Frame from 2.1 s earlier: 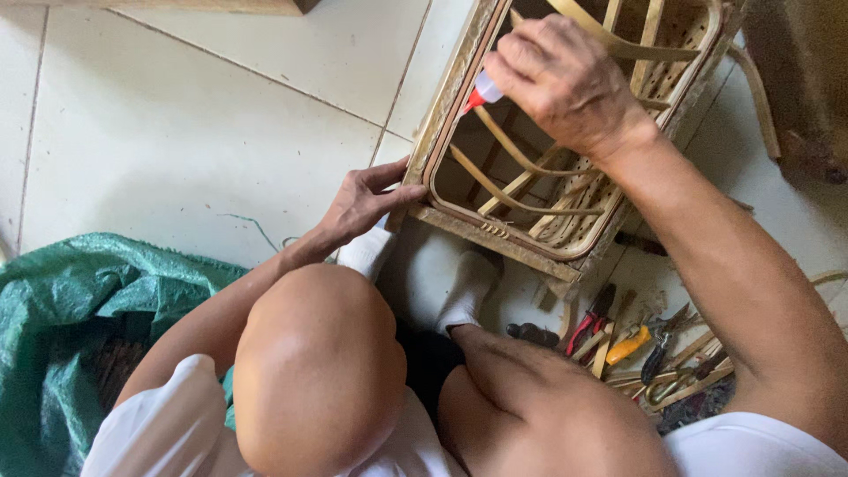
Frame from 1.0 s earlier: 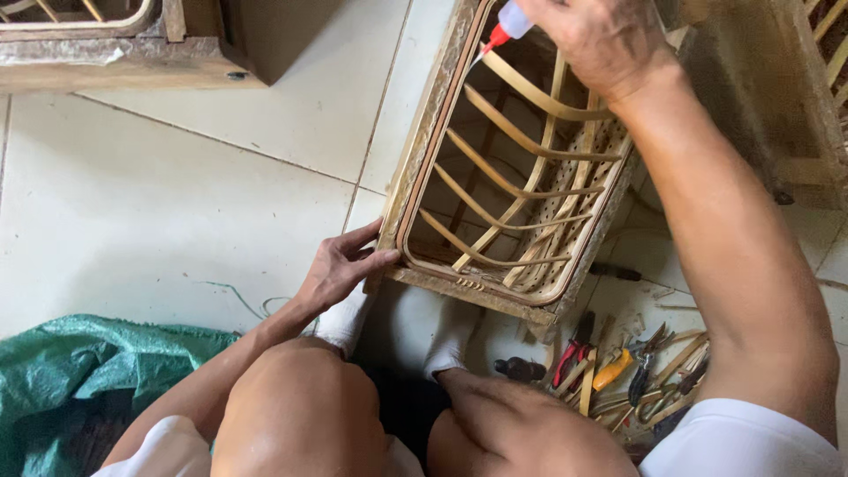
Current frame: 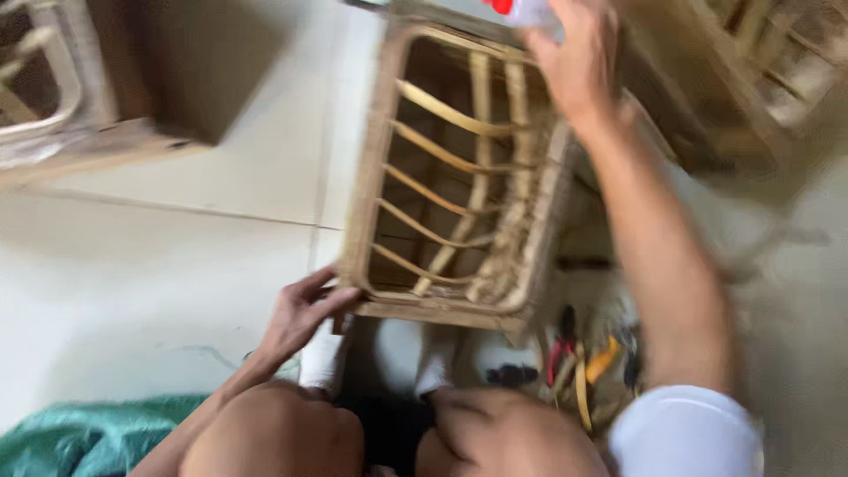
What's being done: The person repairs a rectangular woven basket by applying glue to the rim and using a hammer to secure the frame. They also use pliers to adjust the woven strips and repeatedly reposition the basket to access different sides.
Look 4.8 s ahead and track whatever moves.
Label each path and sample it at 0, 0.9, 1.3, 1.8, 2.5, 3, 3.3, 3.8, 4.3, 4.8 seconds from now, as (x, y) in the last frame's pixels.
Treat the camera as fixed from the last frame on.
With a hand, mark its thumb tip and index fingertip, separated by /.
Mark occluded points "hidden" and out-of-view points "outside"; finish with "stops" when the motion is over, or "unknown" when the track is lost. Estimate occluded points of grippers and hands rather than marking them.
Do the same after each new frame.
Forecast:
small glue bottle with red cap: (525, 9) (668, 268) (656, 262) stops
woven basket in wooden frame: (457, 172) (438, 172) (429, 154) (465, 167) (372, 109) (331, 89) (328, 78) (138, 183) outside outside
left hand: (348, 293)/(350, 272) (266, 301)/(243, 269) outside outside (161, 161)/(136, 129) (212, 210)/(232, 193) (239, 193)/(222, 185) (3, 323)/(12, 311) (132, 304)/(92, 277) (82, 280)/(72, 266)
right hand: (531, 15)/outside (652, 263)/(677, 262) (502, 284)/(519, 273) (550, 291)/(547, 281) (426, 269)/(436, 240) (408, 206)/(400, 179) (503, 31)/(521, 19) (292, 252)/(303, 225) (187, 283)/(184, 237) (281, 265)/(279, 246)

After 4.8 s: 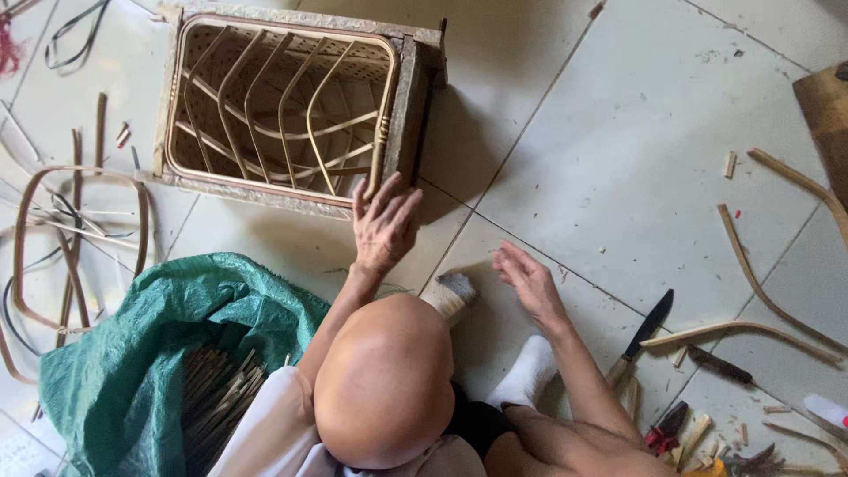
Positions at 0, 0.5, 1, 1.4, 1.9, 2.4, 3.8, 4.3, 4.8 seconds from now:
woven basket in wooden frame: (289, 113) (271, 77) (323, 106) (483, 210) (479, 243) (374, 177) (273, 196) (255, 199) (250, 196)
ball-peen hammer: (581, 450) (581, 450) (581, 450) (581, 450) (589, 447) hidden (388, 173) (398, 151) (363, 154)
left hand: (408, 203)/(416, 191) (388, 171)/(391, 152) (371, 152)/(363, 130) (480, 443)/(484, 424) (508, 372)/(534, 354) (421, 246)/(414, 224) (371, 281)/(346, 247) stops
right hand: (504, 259)/(501, 244) (517, 270)/(513, 257) (614, 373)/(614, 365) (650, 418)/(655, 415) (640, 459)/(648, 465) outside (365, 192)/(393, 208) (390, 182)/(407, 199) (359, 179)/(394, 195)

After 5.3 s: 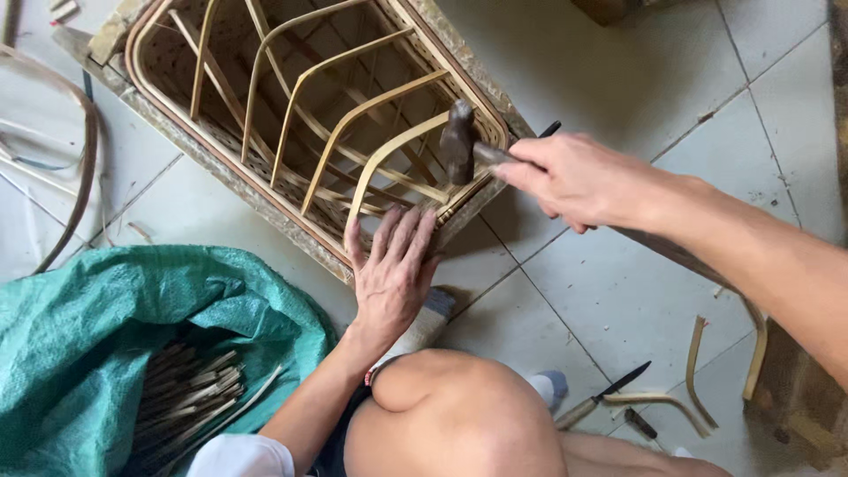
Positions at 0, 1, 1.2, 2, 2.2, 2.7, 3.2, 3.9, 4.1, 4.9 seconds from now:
woven basket in wooden frame: (318, 113) (385, 155) stops
woven basket in wooden frame: outside outside outside outside outside outside (826, 460) (645, 397) (664, 434) (655, 418)
ball-peen hammer: (477, 150) (522, 460) (517, 468) (513, 461) (512, 459) (509, 454) hidden hidden hidden outside
knife with wooden handle: (600, 396) (600, 396) (600, 396) (560, 403) (544, 432) (561, 453) stops
bent rattan strip: outside outside outside (741, 435) (730, 425) (730, 425) hidden hidden hidden hidden
left hand: (432, 260)/(429, 209) (587, 271)/(559, 247) (653, 278)/(663, 252) (696, 371)/(712, 362) (842, 373)/outside (773, 346)/(799, 312) (640, 385)/(651, 374) (567, 421)/(567, 393) (585, 420)/(596, 388) (530, 422)/(558, 408)
right hand: (502, 166)/(531, 191) (503, 476)/(510, 475) outside (522, 422)/(526, 426) (497, 433)/(492, 442) (507, 440)/(514, 452) (634, 448)/(627, 434) (613, 419)/(606, 395) outside/(546, 466) outside

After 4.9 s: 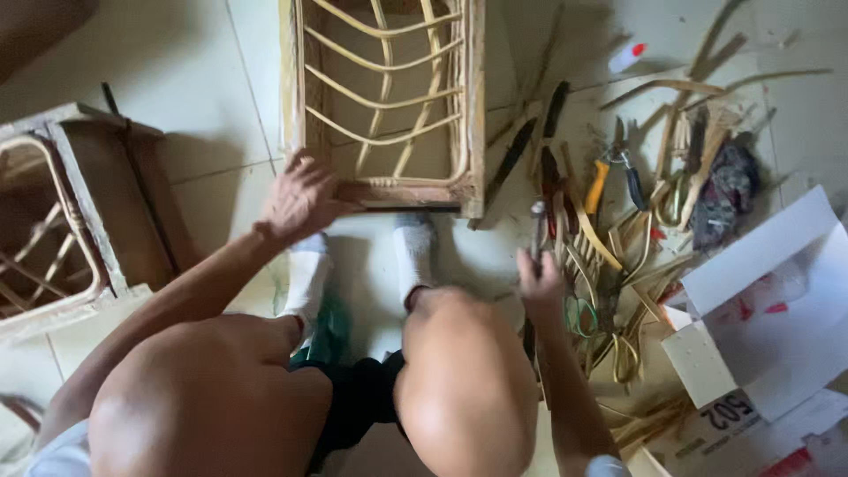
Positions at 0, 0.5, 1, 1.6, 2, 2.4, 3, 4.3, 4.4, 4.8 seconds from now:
woven basket in wooden frame: (384, 80) (357, 62) (365, 65) (368, 54) (369, 54) (370, 60) (373, 65) (359, 80) (364, 74) (393, 89)
ball-peen hammer: (538, 238) (471, 137) outside outside outside (388, 18) (276, 65) (481, 159) (481, 161) (513, 270)
left hand: (354, 201)/(347, 170) (313, 193)/(346, 165) (289, 123)/(274, 101) (294, 109)/(283, 94) (294, 80)/(287, 70) (288, 88)/(280, 77) (284, 184)/(295, 171) (329, 203)/(330, 170) (327, 201)/(318, 165) (311, 167)/(308, 154)
right hand: (520, 256)/(523, 257) (482, 172)/(481, 172) (468, 29)/(470, 44) outside outside outside (311, 93)/(303, 91) (494, 199)/(499, 187) (494, 205)/(499, 195) (488, 279)/(494, 271)

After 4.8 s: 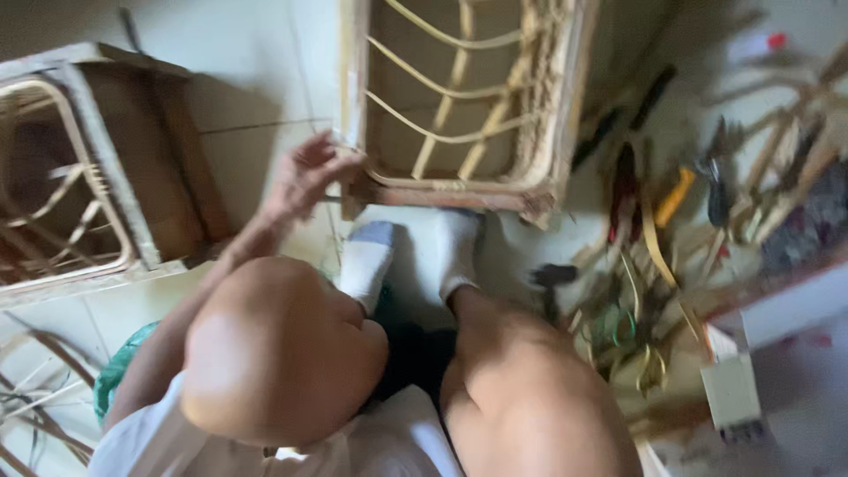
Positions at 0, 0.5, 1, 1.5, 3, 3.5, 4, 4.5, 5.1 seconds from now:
woven basket in wooden frame: (464, 73) (433, 89) (438, 91) (437, 66) (435, 67) (426, 63) (427, 53) (456, 44) (442, 25)
ball-peen hammer: (551, 285) (530, 268) (521, 268) stops
red-handled pliers: (623, 192) (623, 192) (623, 192) (623, 192) (623, 192) (623, 192) (604, 182) (658, 168) outside
left hand: (354, 158)/(349, 133) (339, 162)/(332, 137) (340, 164)/(335, 140) (334, 156)/(331, 131) (308, 31)/(308, 18) outside/(301, 8) outside outside outside
right hand: (522, 286)/(528, 276) (541, 270)/(543, 265) (566, 196)/(574, 183) (539, 159)/(562, 135) (594, 177)/(599, 173) (656, 205)/(659, 200) (578, 215)/(608, 189) (641, 183)/(635, 182) outside

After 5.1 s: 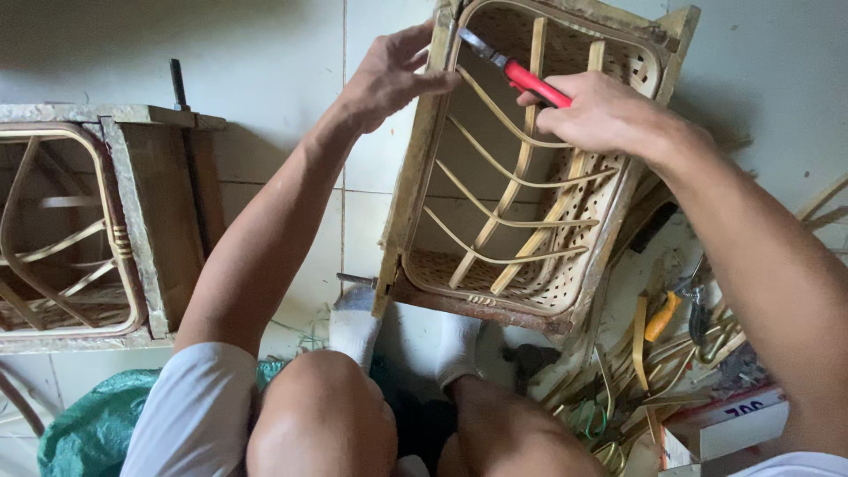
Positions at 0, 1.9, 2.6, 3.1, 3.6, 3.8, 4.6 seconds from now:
woven basket in wooden frame: (533, 159) hidden (475, 184) (459, 207) (459, 195) (455, 191) (465, 199)
red-handled pliers: (523, 77) (641, 259) (676, 46) (503, 187) (502, 164) (500, 162) (510, 181)
right hand: (544, 126)/(528, 102) (614, 274)/(631, 275) (669, 91)/(679, 70) (513, 236)/(496, 207) (504, 215)/(491, 185) (502, 211)/(488, 182) (518, 225)/(504, 209)

